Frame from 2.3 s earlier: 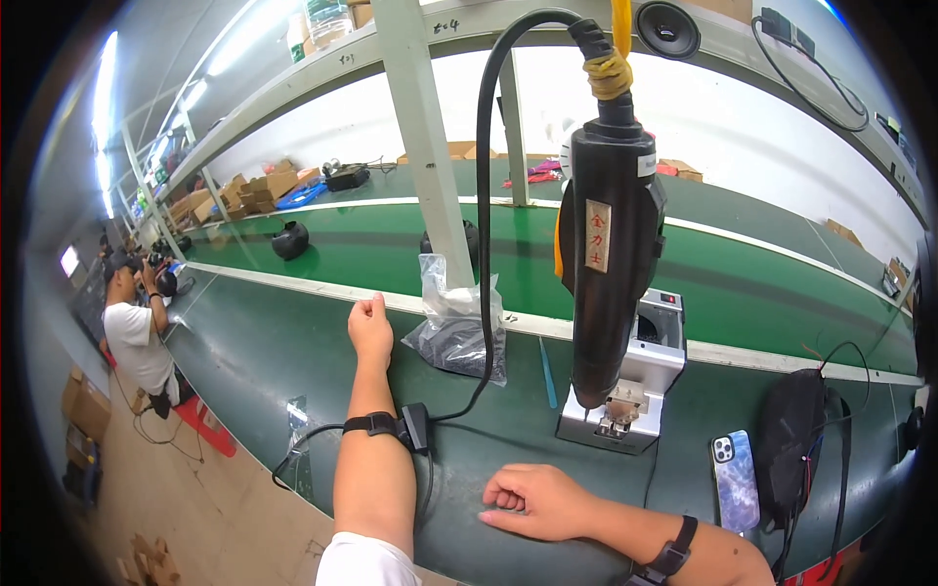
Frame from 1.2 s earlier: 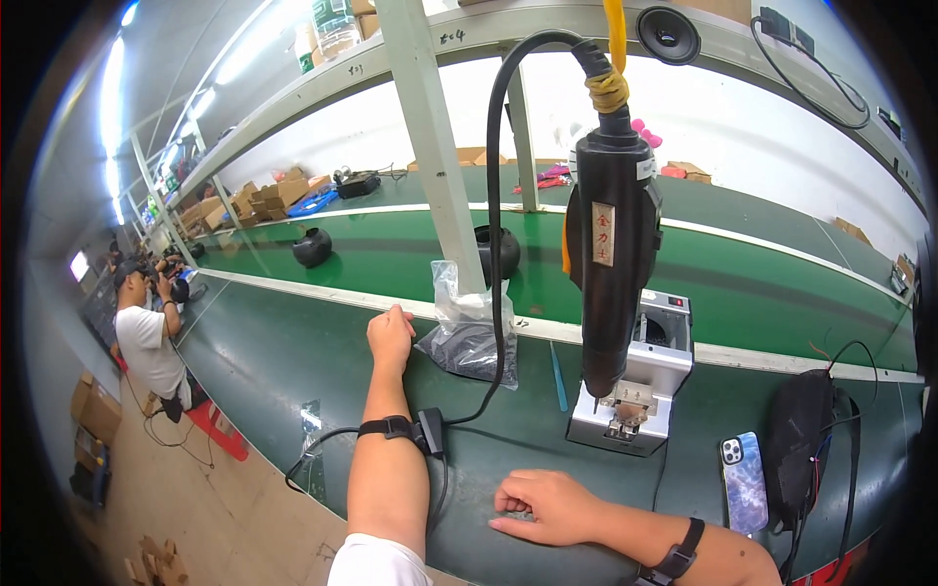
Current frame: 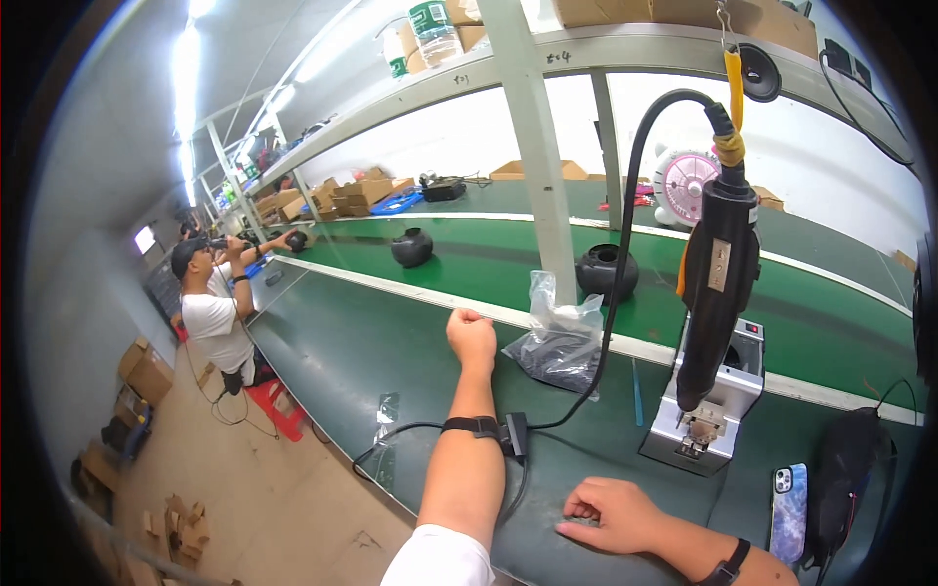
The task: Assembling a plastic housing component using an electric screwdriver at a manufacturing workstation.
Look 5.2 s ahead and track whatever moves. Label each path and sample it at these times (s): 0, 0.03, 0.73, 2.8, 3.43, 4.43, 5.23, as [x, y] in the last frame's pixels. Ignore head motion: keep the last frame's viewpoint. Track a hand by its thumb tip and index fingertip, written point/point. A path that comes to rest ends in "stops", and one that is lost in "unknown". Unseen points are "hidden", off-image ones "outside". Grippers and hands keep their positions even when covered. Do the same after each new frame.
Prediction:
black and orange electric screwdriver: [718, 286] [718, 286] [718, 286] [718, 286] [718, 286] [669, 306] [646, 324]
round black plastic housing: [412, 248] [412, 248] [412, 248] [442, 238] [689, 496] [742, 515] [773, 485]
left hand: [486, 319]/[477, 319] [484, 319]/[476, 318] [471, 328]/[463, 320] [442, 284]/[419, 264] [472, 497]/[465, 472] [748, 282]/[746, 306] [717, 304]/[725, 328]
right hand: [563, 527]/[572, 514] [562, 526]/[570, 511] [607, 486]/[593, 448] [542, 524]/[564, 492] [614, 582]/[620, 420] outside/[685, 545] [655, 575]/[706, 483]

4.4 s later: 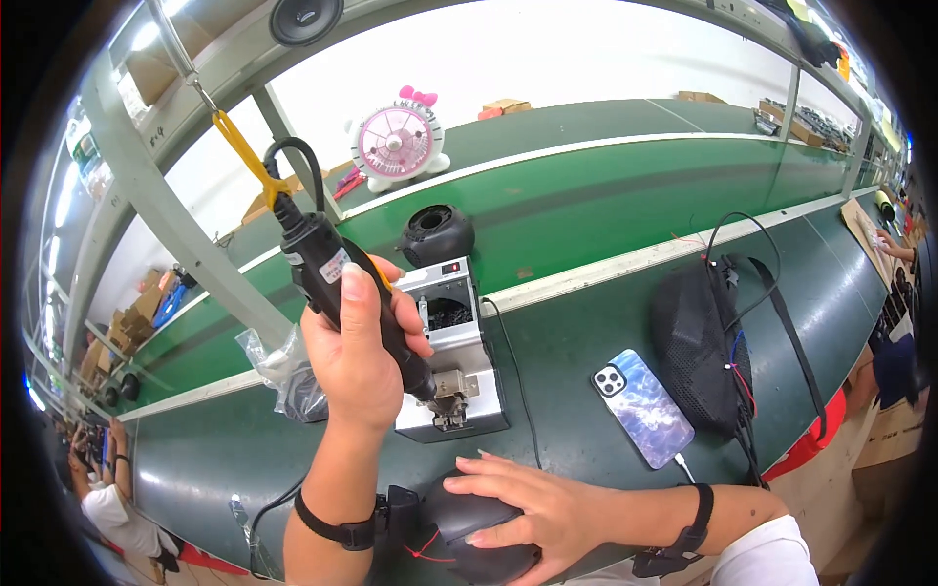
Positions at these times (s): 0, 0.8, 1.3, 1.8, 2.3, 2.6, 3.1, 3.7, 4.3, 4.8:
black and orange electric screwdriver: [352, 300] [337, 333] [198, 421] [231, 410] [372, 407] [302, 420] [292, 438] [181, 425] [320, 307] [338, 312]
round black plastic housing: [476, 530] [481, 506] [440, 508] [452, 502] [475, 514] [477, 506] [481, 507] [489, 518] [487, 523] [484, 528]
left hand: [342, 262]/[390, 272] [299, 321]/[373, 313] [139, 424]/[203, 396] [138, 429]/[274, 408] [203, 423]/[394, 406] [227, 425]/[404, 472] [272, 500]/[403, 492] [144, 479]/[211, 358] [387, 348]/[336, 261] unknown
right hand: outside/[477, 546] [506, 559]/[471, 469] [497, 564]/[452, 474] [500, 556]/[462, 466] [500, 558]/[467, 469] [493, 560]/[465, 478] [490, 561]/[460, 483] [487, 568]/[451, 511] outside/[457, 519] unknown

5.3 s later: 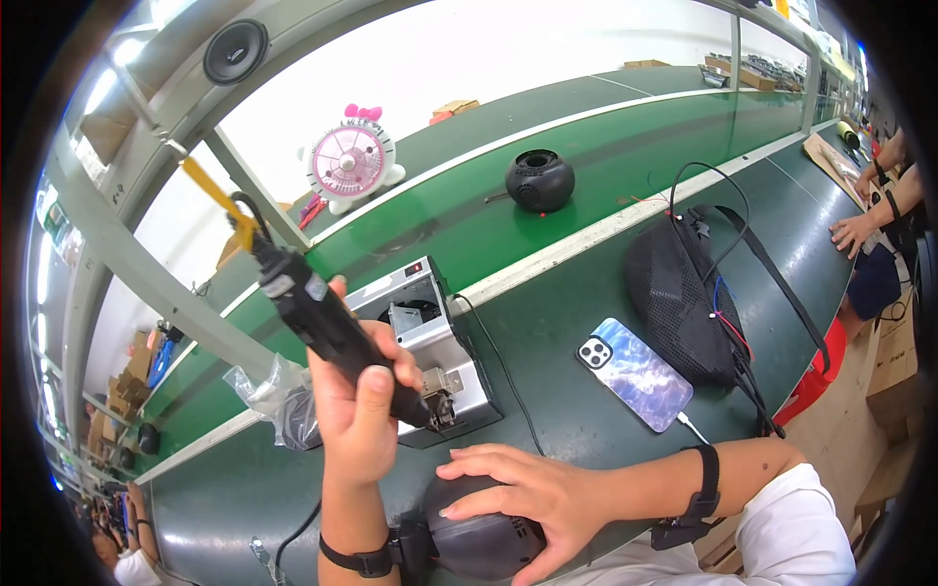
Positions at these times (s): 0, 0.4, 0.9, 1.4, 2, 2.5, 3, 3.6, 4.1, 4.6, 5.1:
black and orange electric screwdriver: [334, 334] [222, 371] [232, 443] [327, 421] [510, 416] [521, 411] [418, 442] [280, 291] [310, 326] [304, 353] [177, 426]
round black plastic housing: [484, 524] [481, 534] [477, 522] [487, 527] [480, 465] [478, 458] [510, 517] [480, 510] [477, 526] [489, 514] [490, 498]
left hand: [375, 365]/[323, 289] [248, 422]/[233, 300] [259, 545]/[242, 330] [424, 543]/[353, 342] [528, 525]/[504, 375] [541, 510]/[527, 373] [448, 538]/[455, 379] [273, 275]/[302, 245] [271, 348]/[351, 297] [279, 377]/[352, 311] [129, 472]/[215, 366]
right hand: outside/[457, 519] outside/[455, 530] [511, 577]/[439, 497] [501, 569]/[442, 475] [535, 547]/[493, 478] [539, 539]/[509, 471] [514, 548]/[483, 445] [503, 568]/[467, 452] outside/[469, 502] [529, 578]/[473, 457] [530, 564]/[474, 450]

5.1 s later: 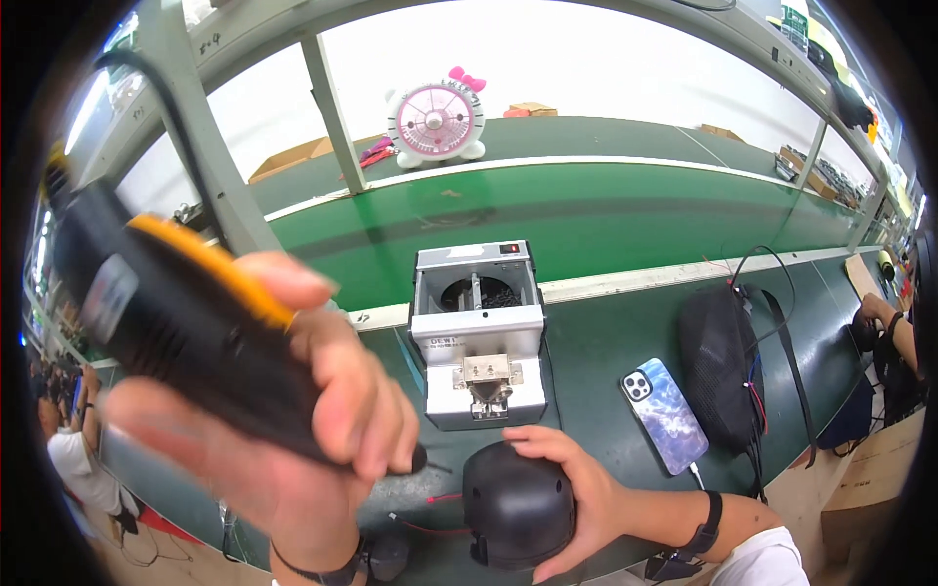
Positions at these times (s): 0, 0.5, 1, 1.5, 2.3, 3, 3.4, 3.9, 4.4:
black and orange electric screwdriver: [205, 344] [356, 363] [416, 332] [414, 340] [411, 328] [381, 273] [413, 288] [301, 456] [419, 520]
round black plastic housing: [517, 504] [506, 487] [503, 480] [504, 478] [498, 481] [501, 520] [501, 521] [496, 529] [522, 520]
left hand: [99, 399]/[298, 273] [287, 483]/[427, 315] [374, 403]/[476, 317] [410, 411]/[474, 322] [475, 399]/[452, 293] [372, 327]/[408, 235] [412, 341]/[436, 257] outside/[367, 281] outside/[510, 358]
right hand: [533, 577]/[521, 451] [507, 554]/[520, 424] [500, 522]/[531, 419] [502, 526]/[527, 420] [496, 520]/[524, 424] [504, 584]/[513, 453] [508, 584]/[513, 455] outside/[505, 464] [504, 571]/[504, 448]

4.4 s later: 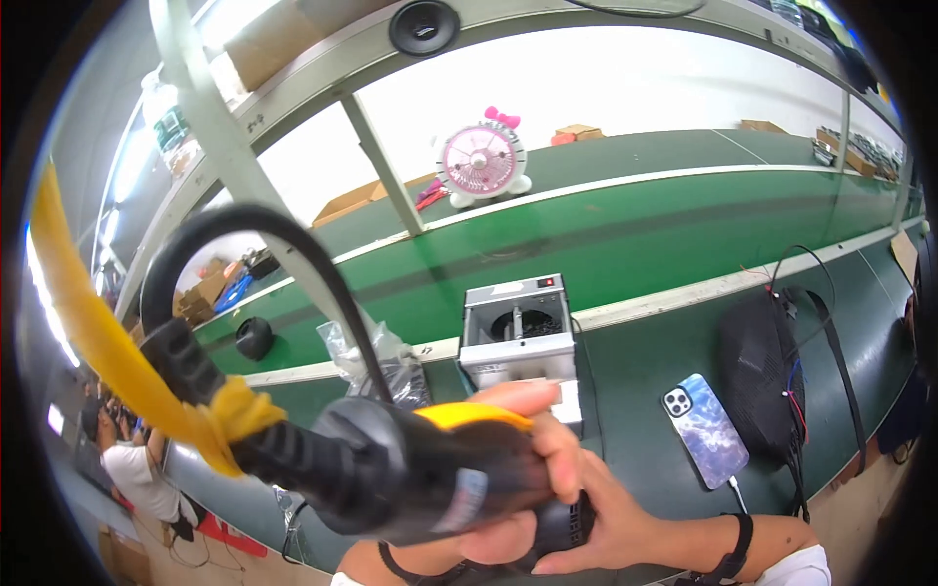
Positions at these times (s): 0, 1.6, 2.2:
black and orange electric screwdriver: [432, 472] [370, 450] [362, 442]
round black plastic housing: [557, 520] [521, 516] [520, 517]
left hand: [449, 576]/[512, 369] [398, 546]/[394, 347] [390, 538]/[392, 346]
right hand: [537, 567]/[544, 454] [505, 570]/[508, 467] [507, 571]/[530, 471]

